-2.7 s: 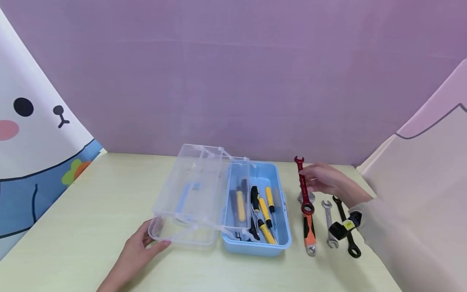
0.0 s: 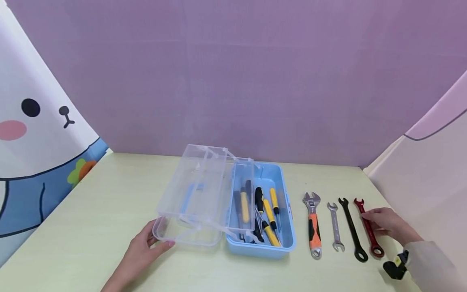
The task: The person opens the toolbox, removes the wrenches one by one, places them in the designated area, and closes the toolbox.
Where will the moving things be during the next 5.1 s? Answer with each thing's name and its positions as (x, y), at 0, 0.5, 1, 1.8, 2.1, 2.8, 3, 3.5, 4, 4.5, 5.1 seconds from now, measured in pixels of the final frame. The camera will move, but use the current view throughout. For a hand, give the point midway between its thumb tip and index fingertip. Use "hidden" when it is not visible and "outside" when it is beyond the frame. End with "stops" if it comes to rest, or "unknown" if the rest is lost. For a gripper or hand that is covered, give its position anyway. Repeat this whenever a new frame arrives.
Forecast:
red combination wrench: (369, 228) (369, 230) (369, 232) (379, 242) stops
right hand: (361, 219) (364, 222) (366, 222) (359, 209) (345, 202) (313, 198) (304, 200) (289, 206) (293, 204) (297, 199) (289, 197)

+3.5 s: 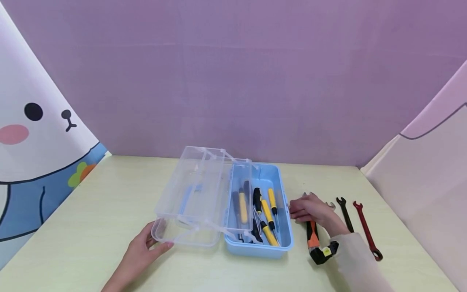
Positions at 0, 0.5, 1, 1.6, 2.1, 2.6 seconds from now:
pink toolbox latch: hidden (291, 209) (295, 204) (291, 200) stops
right hand: (287, 205) (291, 204) (295, 198) (287, 196) stops

